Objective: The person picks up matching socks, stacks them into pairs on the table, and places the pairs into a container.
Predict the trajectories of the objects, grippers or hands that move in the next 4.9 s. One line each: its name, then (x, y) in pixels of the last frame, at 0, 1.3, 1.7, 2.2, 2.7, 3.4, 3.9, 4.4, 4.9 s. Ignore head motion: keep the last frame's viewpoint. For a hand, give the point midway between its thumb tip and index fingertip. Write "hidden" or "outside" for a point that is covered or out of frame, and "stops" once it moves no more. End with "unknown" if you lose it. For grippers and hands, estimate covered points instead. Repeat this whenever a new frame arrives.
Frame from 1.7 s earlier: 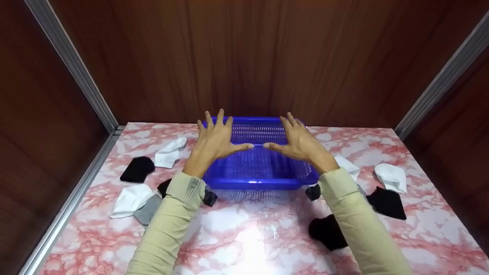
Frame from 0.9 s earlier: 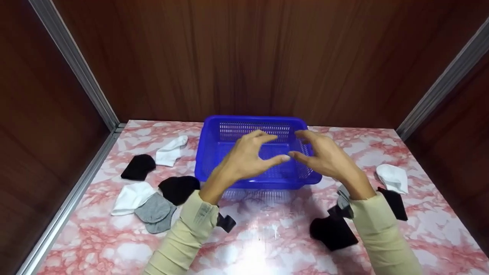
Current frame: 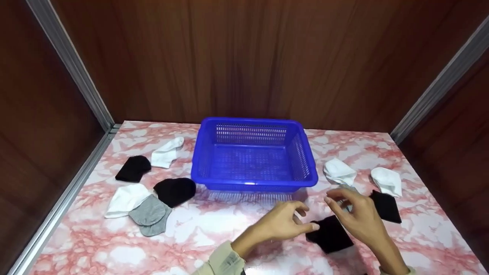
black sock: (329, 235) (327, 234) (306, 230) (262, 242) (247, 231) (238, 226) (245, 225) (256, 226) (259, 229)
left hand: (317, 216) (315, 231) (298, 222) (257, 228) (242, 217) (238, 212) (234, 210) (234, 210) (249, 213)
right hand: (329, 195) (332, 228) (313, 226) (276, 239) (260, 223) (243, 224) (261, 214) (291, 231) (286, 229)

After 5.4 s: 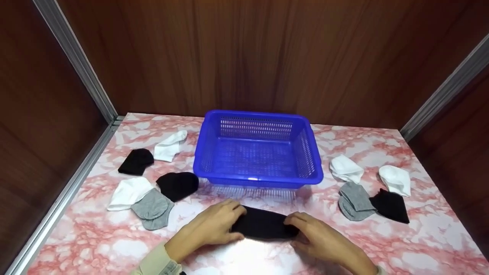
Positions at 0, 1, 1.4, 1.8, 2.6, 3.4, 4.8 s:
black sock: (264, 224) (266, 217) (268, 219) (272, 219) (268, 221) (281, 208) (281, 208)
left hand: (247, 223) (243, 207) (243, 207) (253, 216) (251, 217) (221, 199) (177, 176)
right hand: (292, 231) (296, 211) (293, 218) (292, 222) (291, 220) (243, 210) (189, 188)

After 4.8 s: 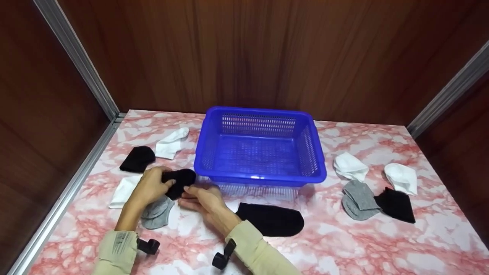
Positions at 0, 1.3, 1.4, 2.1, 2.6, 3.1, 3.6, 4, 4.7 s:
black sock: (179, 182) (232, 220) (240, 224) (251, 232) (251, 235) (243, 226) (246, 216) (262, 226) (266, 231)
left hand: (178, 173) (235, 205) (243, 208) (246, 207) (259, 223) (245, 218) (239, 200) (241, 211) (253, 232)
right hand: (190, 186) (249, 230) (256, 232) (278, 232) (263, 225) (256, 210) (264, 211) (292, 215) (293, 235)

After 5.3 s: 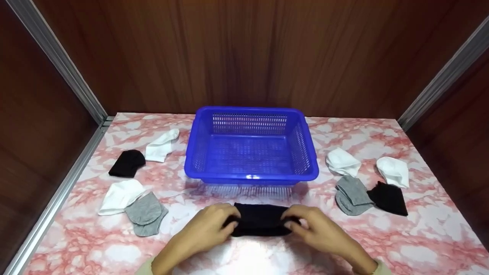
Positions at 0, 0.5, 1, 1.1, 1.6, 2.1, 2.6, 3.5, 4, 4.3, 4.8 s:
black sock: (262, 209) (262, 209) (262, 209) (262, 209) (262, 209) (262, 209) (262, 209) hidden hidden hidden (260, 223)
black sock: (260, 223) (267, 221) (269, 223) (269, 222) (273, 227) (260, 230) (257, 214) (258, 220) stops
left hand: (242, 217) (246, 209) (250, 210) (249, 214) (271, 210) (269, 214) (251, 199) (237, 213) (237, 208) (238, 209) (243, 210)
right hand: (287, 221) (295, 214) (295, 214) (296, 214) (281, 211) (271, 205) (282, 217) (284, 214) (285, 209) (292, 213) (291, 209)

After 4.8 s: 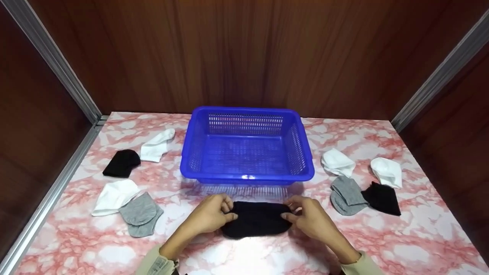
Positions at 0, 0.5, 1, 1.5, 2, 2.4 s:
black sock: (257, 222) (254, 217) (255, 208) (254, 182) (251, 155) (247, 140)
black sock: (257, 218) (255, 215) (256, 207) (257, 180) (252, 153) (248, 138)
left hand: (239, 211) (237, 204) (236, 194) (236, 170) (233, 144) (231, 126)
right hand: (287, 209) (287, 208) (289, 199) (292, 172) (286, 150) (280, 136)

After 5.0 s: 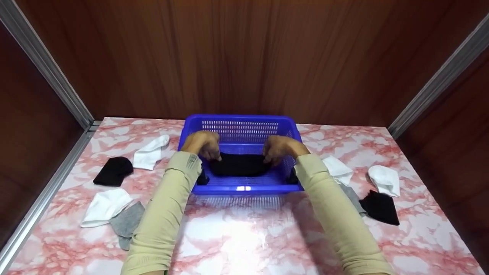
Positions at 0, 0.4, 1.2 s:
left hand: (222, 156) (221, 155) (220, 144)

